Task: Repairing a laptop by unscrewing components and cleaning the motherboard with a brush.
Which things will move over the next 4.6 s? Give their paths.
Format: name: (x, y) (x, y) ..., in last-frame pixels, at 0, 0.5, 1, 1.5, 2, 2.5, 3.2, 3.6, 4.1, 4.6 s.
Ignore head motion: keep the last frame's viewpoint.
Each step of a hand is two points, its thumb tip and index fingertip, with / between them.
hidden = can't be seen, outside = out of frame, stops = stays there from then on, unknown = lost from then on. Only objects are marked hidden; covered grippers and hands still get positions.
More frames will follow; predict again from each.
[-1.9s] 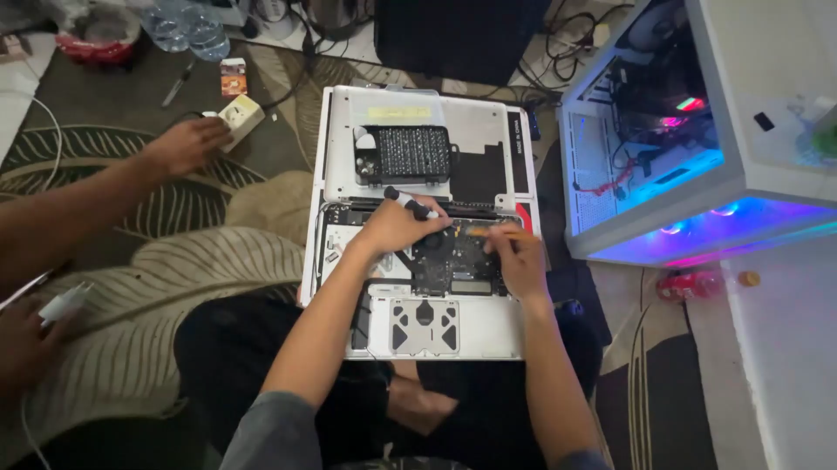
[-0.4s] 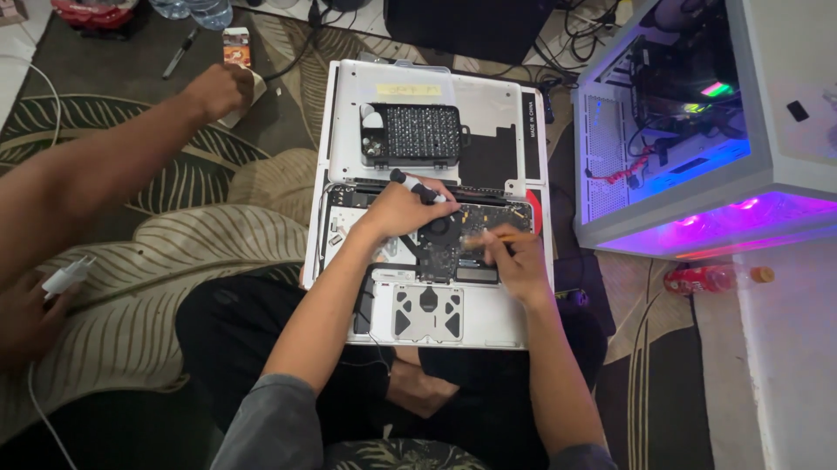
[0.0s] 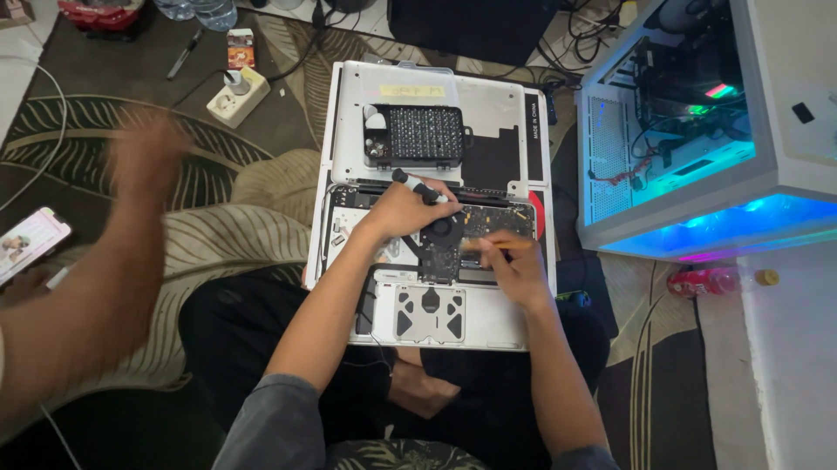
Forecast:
small brush with orange wooden handle: (496, 244) (489, 243) (490, 240) (488, 246) (480, 258) (475, 256) (468, 262) (476, 253) (489, 247) (491, 244)
right hand: (480, 243)/(477, 255) (485, 235)/(479, 259) (480, 234)/(474, 255) (479, 239)/(474, 258) (465, 252)/(465, 274) (463, 252)/(463, 271) (453, 259)/(457, 280) (461, 250)/(461, 270) (479, 239)/(472, 257) (480, 241)/(473, 258)

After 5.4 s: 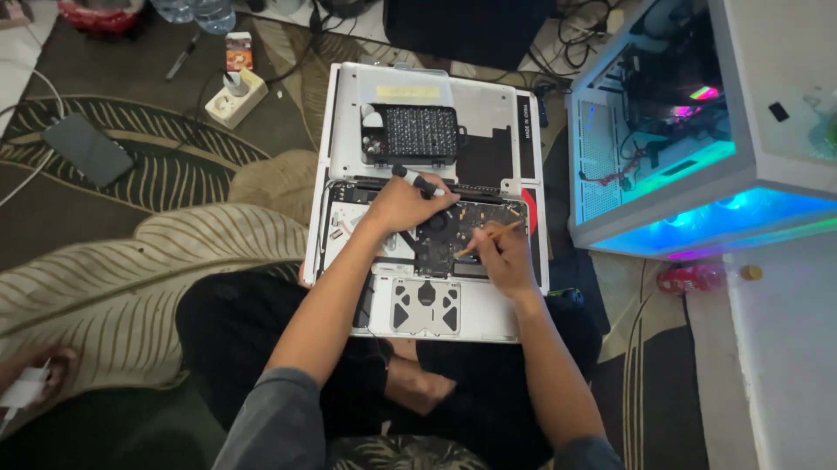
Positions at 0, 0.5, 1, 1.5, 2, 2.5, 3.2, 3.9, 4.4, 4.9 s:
right hand: (477, 232)/(470, 251) (480, 228)/(473, 248) (481, 228)/(473, 248) (483, 228)/(474, 243) (483, 224)/(472, 237) (484, 225)/(474, 238) (479, 227)/(473, 247) (491, 219)/(480, 235) stops

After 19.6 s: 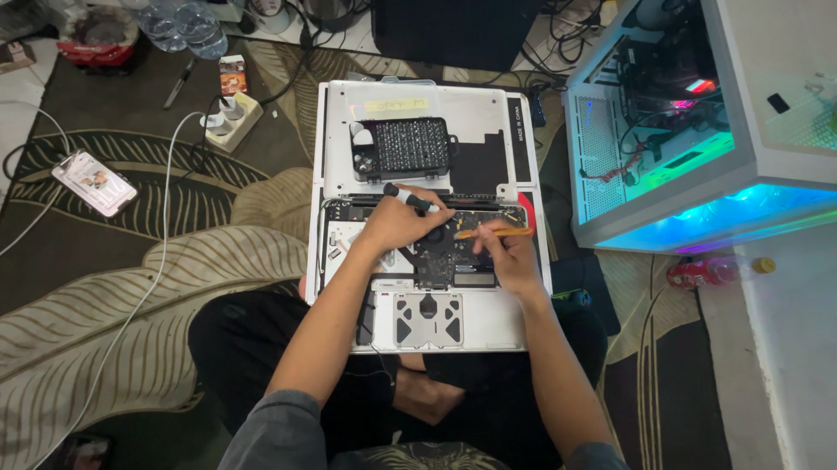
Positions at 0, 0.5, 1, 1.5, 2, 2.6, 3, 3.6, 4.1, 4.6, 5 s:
small brush with orange wooden handle: (494, 232) (496, 232) (491, 236) (491, 237) (485, 234) (482, 253) (471, 264) (468, 269) (458, 277) (460, 272) (470, 266)
right hand: (479, 226)/(471, 236) (482, 226)/(474, 238) (477, 230)/(470, 244) (480, 231)/(473, 248) (475, 227)/(470, 247) (465, 251)/(466, 269) (452, 265)/(452, 274) (450, 272)/(451, 285) (440, 281)/(436, 288) (445, 276)/(443, 285) (448, 265)/(448, 273)

